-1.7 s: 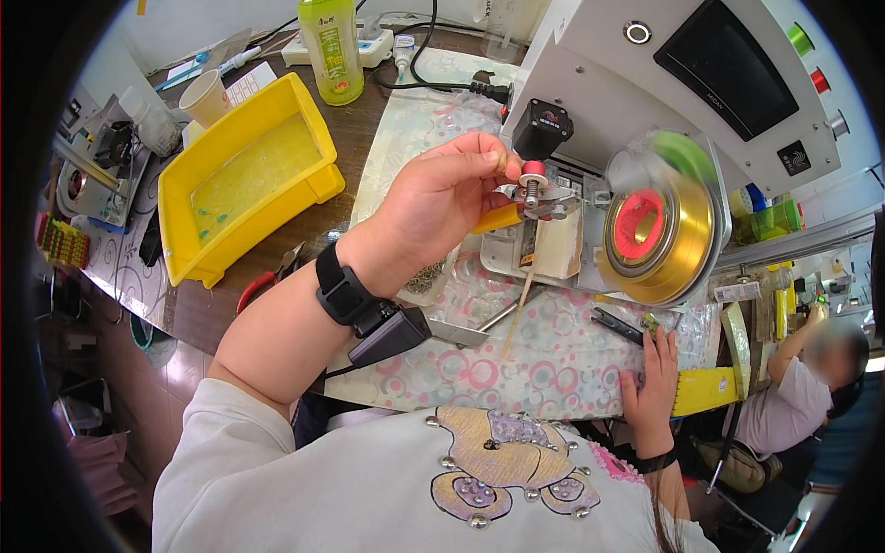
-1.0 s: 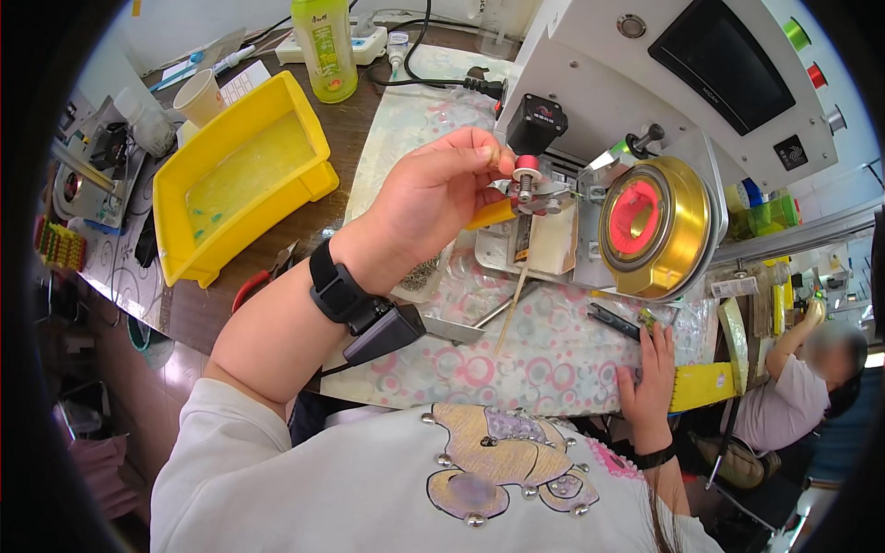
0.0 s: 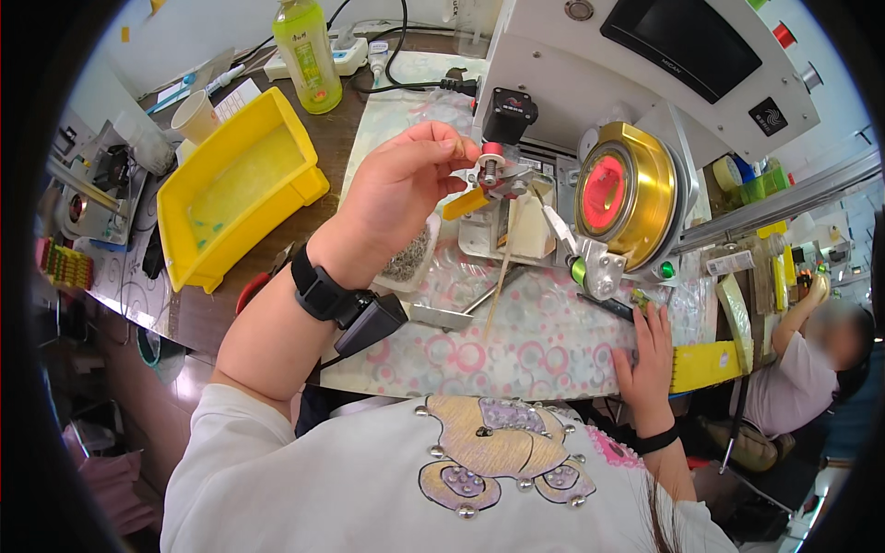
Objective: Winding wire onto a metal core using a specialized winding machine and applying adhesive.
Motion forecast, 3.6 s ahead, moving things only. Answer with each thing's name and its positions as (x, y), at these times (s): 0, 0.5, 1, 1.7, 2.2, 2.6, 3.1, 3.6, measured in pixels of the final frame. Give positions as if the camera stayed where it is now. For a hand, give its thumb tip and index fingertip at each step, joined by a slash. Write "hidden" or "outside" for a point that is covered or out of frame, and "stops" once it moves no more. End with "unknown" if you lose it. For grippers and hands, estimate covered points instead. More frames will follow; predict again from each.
left hand: (447, 140)/(453, 149) (416, 199)/(414, 195) (474, 264)/(498, 243) (474, 257)/(492, 241) (475, 259)/(492, 242) (483, 259)/(502, 240) (462, 181)/(464, 146) (458, 170)/(457, 168)

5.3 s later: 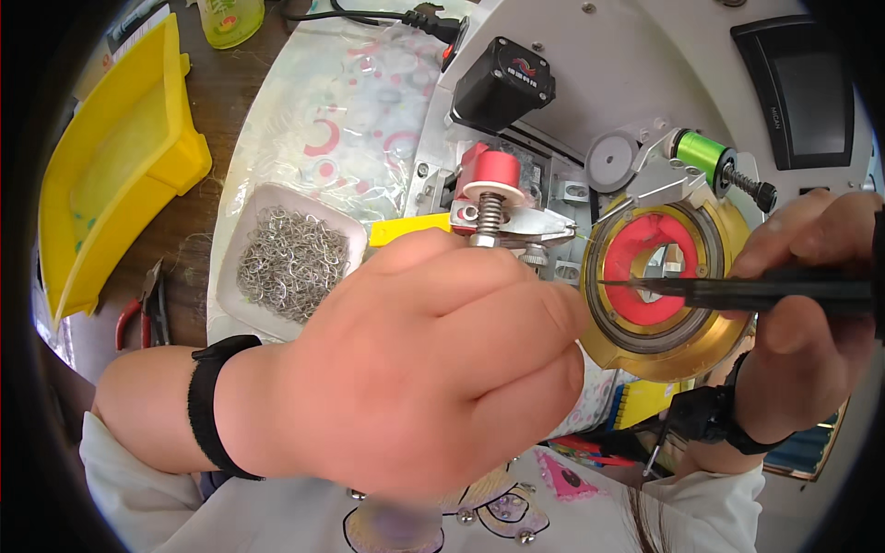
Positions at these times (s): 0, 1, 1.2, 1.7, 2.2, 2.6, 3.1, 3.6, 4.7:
black thread snips: (754, 292) (722, 245) (717, 246) (717, 275) (574, 366) (568, 363) hidden hidden hidden
yellow-handled clamp lever: (411, 228) (411, 228) (411, 228) (411, 228) (411, 228) (411, 228) (411, 228) (424, 212) hidden
left hand: (509, 374)/(535, 354) (516, 383)/(544, 359) (520, 381)/(546, 357) (523, 400)/(538, 394) unknown
right hand: (758, 333)/(795, 263) (723, 333)/(755, 286) (719, 334)/(750, 288) (711, 339)/(741, 303) (579, 385)/(588, 374) (562, 385)/(575, 351) (495, 248)/(476, 223) (565, 195)/(549, 201) (562, 200)/(548, 205)

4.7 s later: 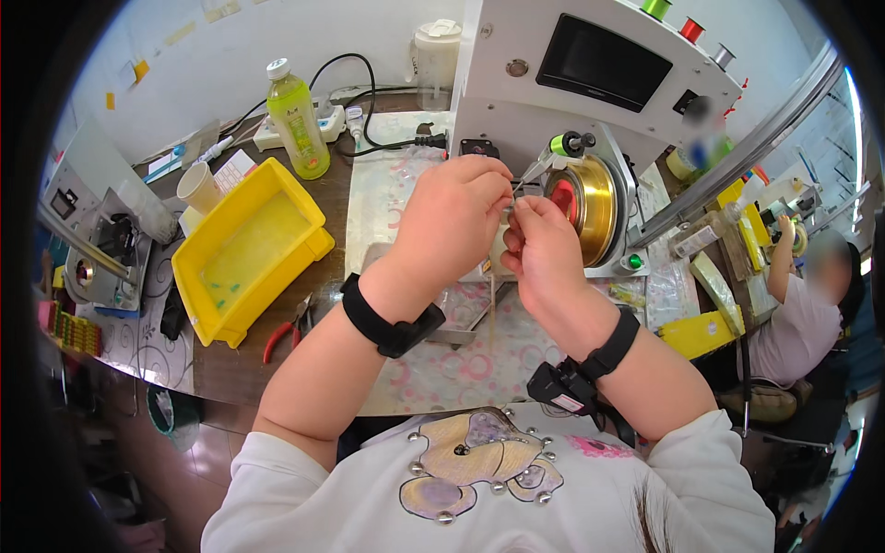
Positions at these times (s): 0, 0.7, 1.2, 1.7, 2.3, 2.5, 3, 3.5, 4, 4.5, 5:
white glue bottle with blue nozzle: hidden (752, 192) (773, 200) (714, 230) (651, 218) (657, 220) (654, 221) (670, 225) (811, 265) hidden hidden
left hand: (503, 202)/(503, 193) (459, 224)/(468, 225) (485, 236)/(495, 231) (490, 233)/(497, 226) (494, 234)/(496, 230) (496, 232)/(498, 229) (498, 226)/(502, 221) (491, 226)/(500, 221) (468, 226)/(476, 225) (451, 221)/(455, 227) (471, 225)/(483, 223)
right hand: (515, 202)/(510, 208) (744, 235)/(749, 233) (762, 199)/(762, 192) (716, 255)/(713, 197) (652, 256)/(648, 191) (656, 265)/(654, 198) (666, 263)/(652, 184) (689, 263)/(673, 177) (817, 242)/(824, 248) (767, 194)/(781, 199) (672, 305)/(675, 289)

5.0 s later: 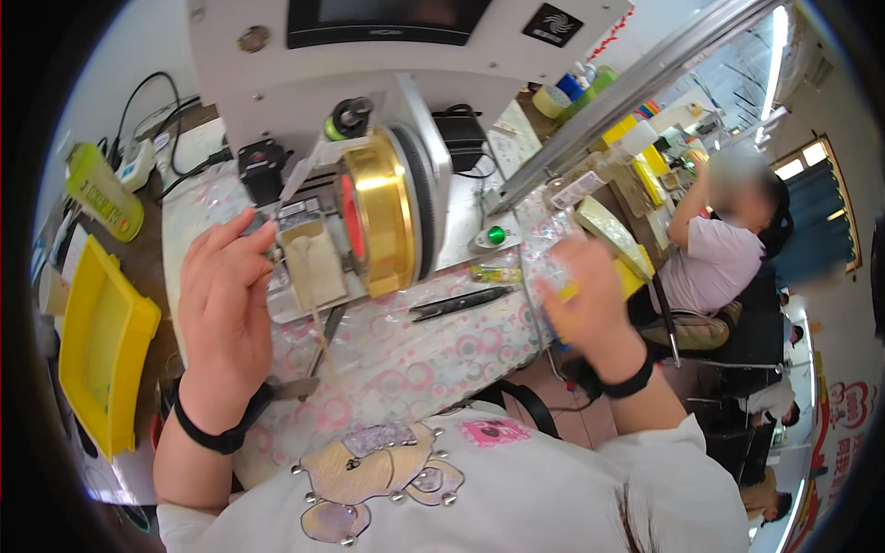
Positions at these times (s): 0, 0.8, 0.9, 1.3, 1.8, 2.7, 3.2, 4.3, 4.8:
black thread snips: (460, 303) (460, 303) (460, 303) (460, 303) (460, 303) (460, 303) (440, 304) (532, 314) (471, 288)
left hand: (254, 269)/(260, 267) (276, 266)/(276, 259) (276, 267)/(275, 258) (274, 261)/(272, 255) (271, 264)/(271, 258) (274, 274)/(275, 265) stops
right hand: (557, 278)/(558, 259) (468, 331)/(462, 295) (470, 330)/(463, 294) (468, 329)/(462, 293) (459, 158)/(469, 90) (364, 123)/(366, 82) (474, 317)/(453, 297) (500, 322)/(519, 305) (452, 334)/(460, 269)

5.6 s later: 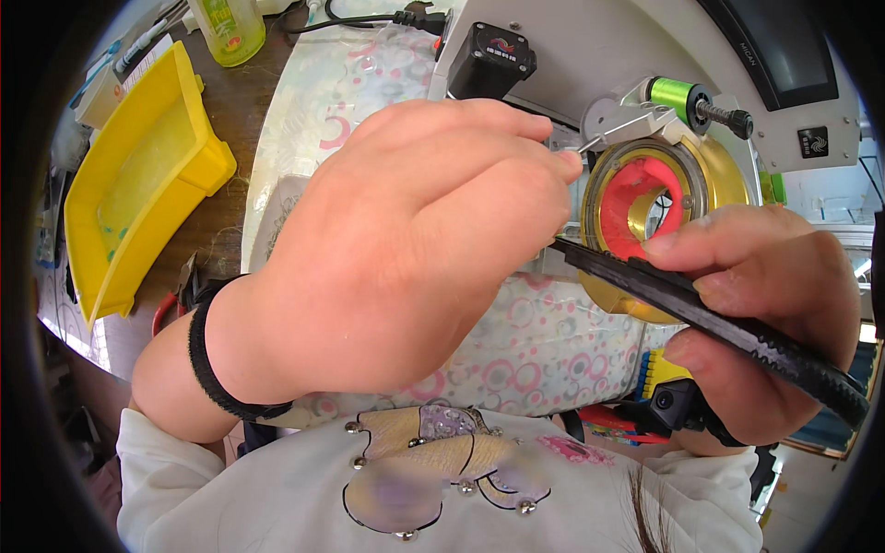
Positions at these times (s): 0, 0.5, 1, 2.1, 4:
black thread snips: (705, 318) (695, 320) (704, 316) (766, 281) (733, 281)
right hand: (680, 347)/(719, 276) (664, 359)/(719, 297) (689, 352)/(729, 299) (750, 359)/(810, 299) (700, 339)/(754, 283)

